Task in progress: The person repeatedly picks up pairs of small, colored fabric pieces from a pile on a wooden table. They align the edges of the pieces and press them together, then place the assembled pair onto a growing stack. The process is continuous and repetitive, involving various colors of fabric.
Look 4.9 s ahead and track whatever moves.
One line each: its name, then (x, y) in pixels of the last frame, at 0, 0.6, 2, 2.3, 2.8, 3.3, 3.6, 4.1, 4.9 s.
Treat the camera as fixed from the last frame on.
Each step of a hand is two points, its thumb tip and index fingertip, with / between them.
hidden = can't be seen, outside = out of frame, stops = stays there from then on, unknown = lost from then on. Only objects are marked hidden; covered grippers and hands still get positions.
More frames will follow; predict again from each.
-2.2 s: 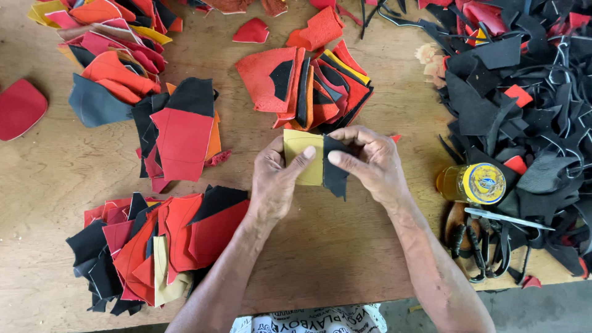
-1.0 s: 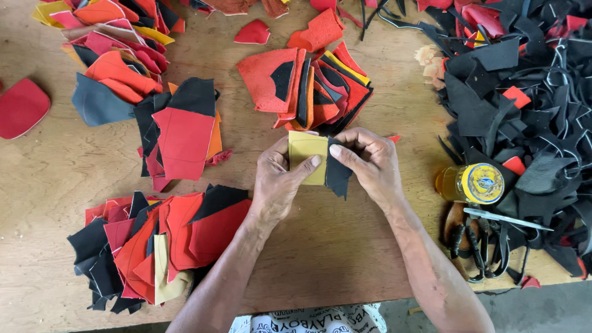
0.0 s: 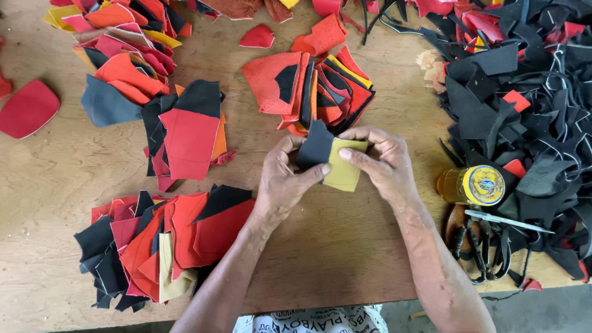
left hand: (329, 168)/(316, 148) (324, 162)/(319, 145) (323, 160)/(318, 141) (322, 161)/(317, 140) (326, 161)/(321, 145) (321, 155)/(318, 142) stops
right hand: (343, 153)/(343, 140) (339, 156)/(344, 142) (335, 156)/(336, 144) (336, 155)/(339, 143) (334, 157)/(336, 145) stops

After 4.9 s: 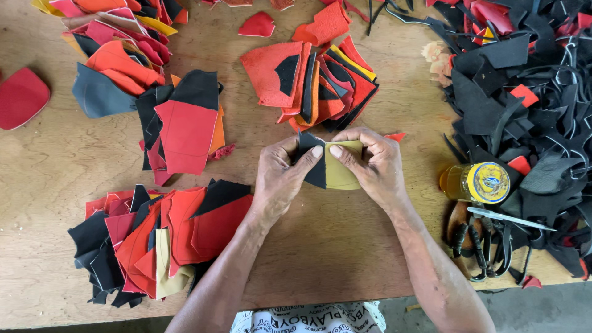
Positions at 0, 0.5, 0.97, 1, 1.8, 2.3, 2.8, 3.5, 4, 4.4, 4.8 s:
joined yellow and black leather piece: (329, 163) (329, 170) (330, 164) (330, 162) (328, 156) (333, 172) (336, 163) (339, 185) (337, 182) stops
small red triangular scrap: (396, 137) (396, 137) (396, 137) (396, 137) (396, 137) (396, 137) (396, 137) (366, 196) (338, 197) (336, 172) (336, 156)
left hand: (320, 149)/(324, 146) (317, 154)/(318, 151) (323, 154)/(324, 145) (322, 154)/(323, 144) (320, 147)/(322, 140) (328, 154)/(327, 148) (340, 174)/(325, 144) (322, 196)/(320, 157) stops
right hand: (331, 151)/(335, 143) (330, 155)/(336, 147) (337, 151)/(339, 143) (337, 152)/(340, 142) (330, 158)/(334, 147) (332, 150)/(337, 147) (383, 122)/(388, 108) (371, 194)/(368, 189) (342, 190)/(352, 193) (351, 184)/(353, 181) (345, 175)/(353, 172)

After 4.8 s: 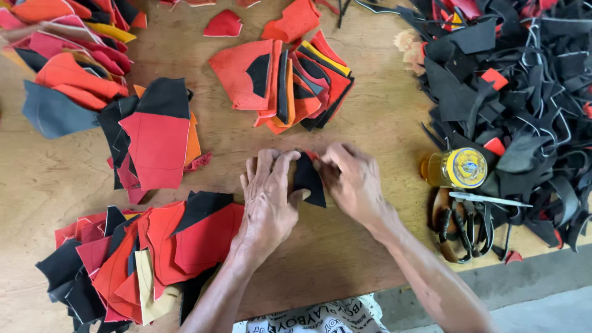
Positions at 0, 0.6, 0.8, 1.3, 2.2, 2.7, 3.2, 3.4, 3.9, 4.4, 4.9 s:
joined yellow and black leather piece: (316, 180) (321, 179) (315, 180) (316, 180) (317, 174) (322, 177) (228, 222) (195, 234) (190, 252) stops
small red triangular scrap: (314, 157) (321, 188) (316, 154) (314, 171) (348, 124) stops
left hand: (305, 196)/(297, 154) (304, 196)/(297, 154) (304, 196)/(298, 153) (300, 196)/(292, 148) (316, 181)/(297, 148) (302, 176)/(301, 159) (278, 210)/(282, 189) (245, 214)/(257, 197) (289, 191)/(299, 173) (292, 191)/(304, 177) (327, 110)/(304, 52)
right hand: (325, 173)/(332, 170) (325, 189)/(336, 189) (325, 166)/(332, 164) (329, 178)/(333, 174) (326, 155)/(331, 157) (339, 168)/(346, 138) (258, 217)/(258, 189) (227, 224)/(219, 192) (215, 222)/(203, 190) (352, 143)/(345, 135) (335, 126)/(348, 93)

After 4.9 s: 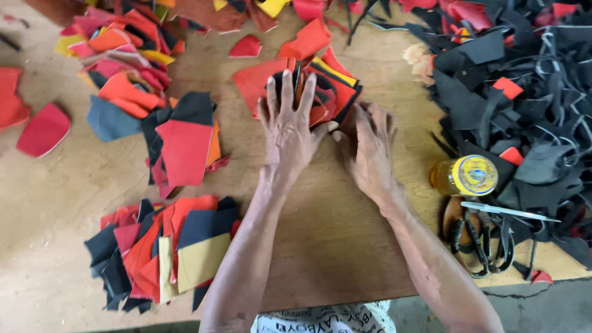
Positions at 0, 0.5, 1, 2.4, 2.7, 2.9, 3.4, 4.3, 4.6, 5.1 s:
black tapered leather piece: hidden (347, 105) (352, 108) (393, 105) (399, 89) (390, 90) (302, 137) (289, 150) (287, 147) (292, 147)
small orange leather piece: hidden hidden hidden hidden (432, 72) (425, 75) (304, 170) (345, 131) (329, 139) (329, 141)
left hand: (334, 125)/(309, 74) (320, 117)/(320, 86) (338, 140)/(333, 92) (327, 134)/(345, 101) (335, 140)/(354, 103) (348, 171)/(371, 143) (289, 149)/(307, 153) (292, 155)/(286, 149) (290, 151)/(275, 144) (293, 153)/(289, 128)
right hand: (341, 140)/(351, 110) (334, 122)/(365, 85) (349, 125)/(352, 95) (421, 110)/(411, 101) (429, 103)/(424, 101) (414, 109)/(418, 107) (308, 180)/(311, 160) (350, 137)/(352, 115) (331, 145)/(335, 124) (329, 146)/(333, 130)

